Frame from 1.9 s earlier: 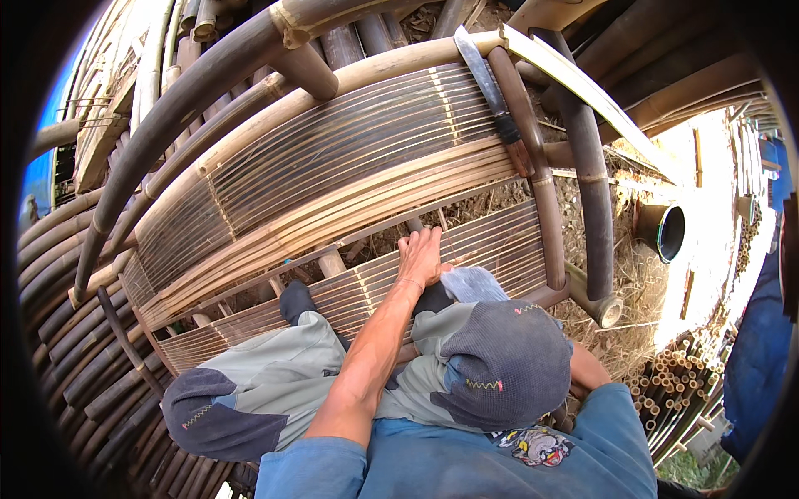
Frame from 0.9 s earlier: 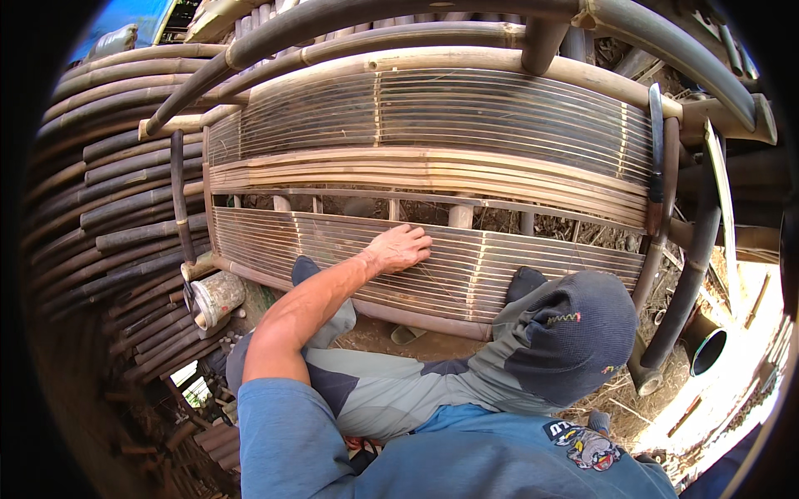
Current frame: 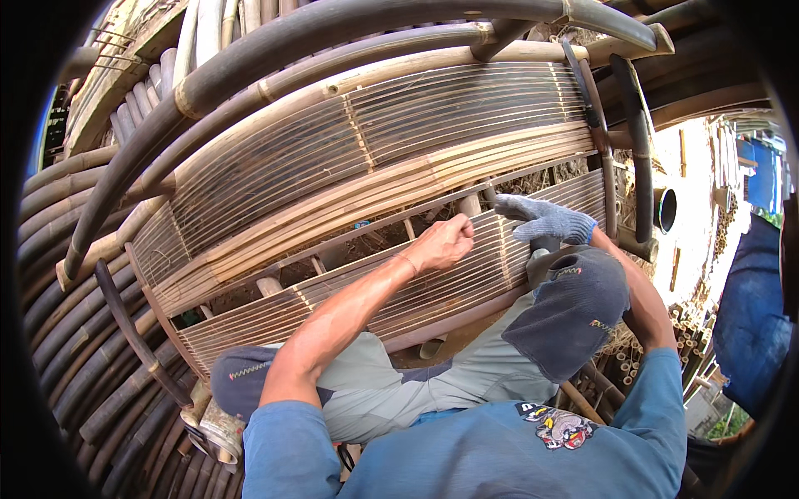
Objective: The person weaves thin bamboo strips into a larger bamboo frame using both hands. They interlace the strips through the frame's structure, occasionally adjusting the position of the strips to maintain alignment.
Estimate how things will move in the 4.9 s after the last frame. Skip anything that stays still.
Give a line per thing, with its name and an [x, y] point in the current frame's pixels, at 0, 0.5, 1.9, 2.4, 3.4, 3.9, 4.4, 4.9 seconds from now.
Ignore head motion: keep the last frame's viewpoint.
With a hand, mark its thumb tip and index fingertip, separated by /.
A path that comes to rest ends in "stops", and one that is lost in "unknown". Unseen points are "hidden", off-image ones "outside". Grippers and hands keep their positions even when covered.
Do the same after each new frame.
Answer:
thin bamboo binding strand: [484, 213] [489, 207] hidden hidden [417, 256] [464, 223] [422, 229] hidden
left hand: [471, 240]/[466, 235] [391, 236]/[397, 235] [402, 234]/[395, 236] [401, 241]/[395, 236] [407, 248]/[404, 231] [407, 246]/[406, 234] [405, 242]/[405, 233] [414, 244]/[412, 238]
right hand: [517, 235]/[499, 199] [591, 186]/[589, 187] [413, 222]/[421, 228] [474, 300]/[480, 291] [431, 267]/[435, 269] [551, 194]/[528, 218] [451, 243]/[456, 250] [421, 265]/[429, 265]

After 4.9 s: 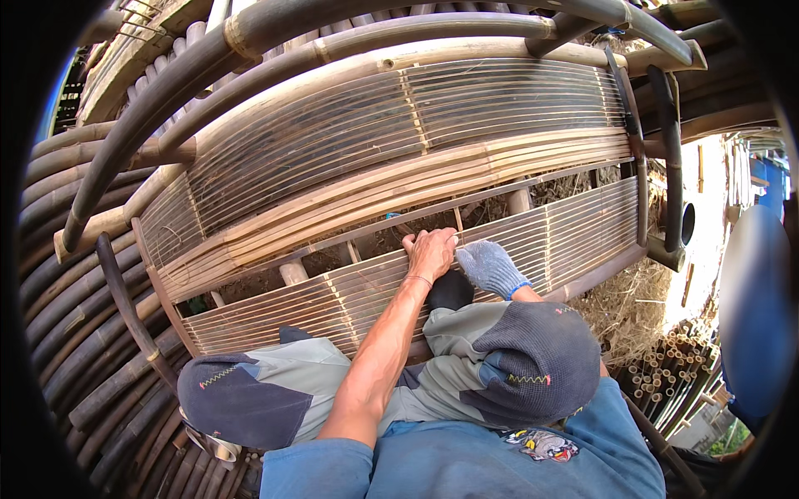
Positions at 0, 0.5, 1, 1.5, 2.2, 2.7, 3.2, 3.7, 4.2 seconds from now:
thin bamboo binding strand: hidden hidden hidden hidden [384, 276] [375, 276] [365, 277] [378, 280] [368, 286]
left hand: [455, 237]/[452, 232] [416, 248]/[421, 238] [406, 309]/[403, 302] [471, 342]/[465, 334] [359, 273]/[351, 264] [359, 276]/[351, 267] [313, 294]/[315, 282] [326, 285]/[327, 280] [259, 277]/[251, 281]
right hand: [462, 261]/[469, 261] [492, 248]/[493, 258] [541, 316]/[540, 316] [394, 296]/[391, 292] [407, 276]/[422, 288] [359, 327]/[375, 322] [407, 316]/[413, 314] [411, 310]/[414, 308] [452, 302]/[443, 297]

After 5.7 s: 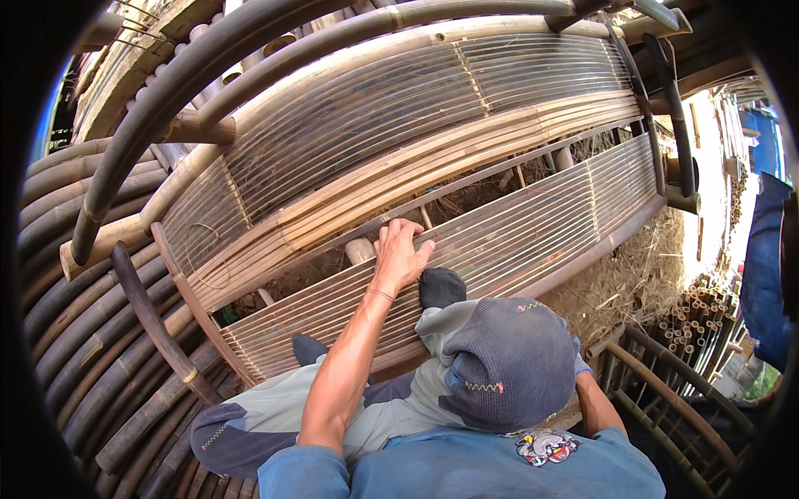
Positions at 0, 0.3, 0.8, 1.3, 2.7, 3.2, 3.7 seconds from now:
thin bamboo binding strand: hidden hidden [441, 247] [454, 244] hidden hidden [290, 237]
left hand: [430, 245]/[422, 232] [423, 236]/[417, 248] [422, 243]/[418, 235] [424, 238]/[425, 242] [287, 324]/[286, 330] [314, 208]/[316, 211] [271, 313]/[277, 302]
right hand: [540, 346]/[546, 351] [536, 306]/[548, 289] [455, 272]/[465, 281] [481, 253]/[497, 258] [487, 152]/[481, 137] [332, 230]/[325, 267] [308, 146]/[333, 144]

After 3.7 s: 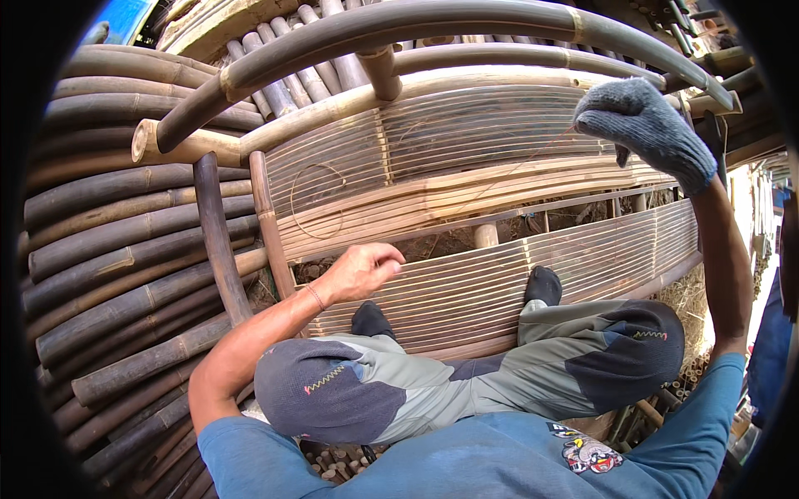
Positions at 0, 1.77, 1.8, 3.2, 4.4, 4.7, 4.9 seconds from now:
long dark bamboo slat: [579, 201] [579, 201] [579, 201] [579, 201] [579, 201] [549, 218] [555, 220]
thin bamboo binding strand: [489, 191] hidden hidden [402, 302] hidden hidden hidden
left hand: [396, 271]/[400, 263] [375, 300]/[373, 263] [375, 299]/[374, 263] [392, 300]/[382, 274] [347, 274]/[340, 271] [350, 274]/[343, 257] [403, 274]/[400, 248]
right hand: [583, 125]/[585, 132] [413, 289]/[425, 282] [402, 290]/[416, 282] [418, 317]/[432, 328] [426, 238]/[442, 253] [493, 211]/[497, 231] [509, 222]/[516, 225]

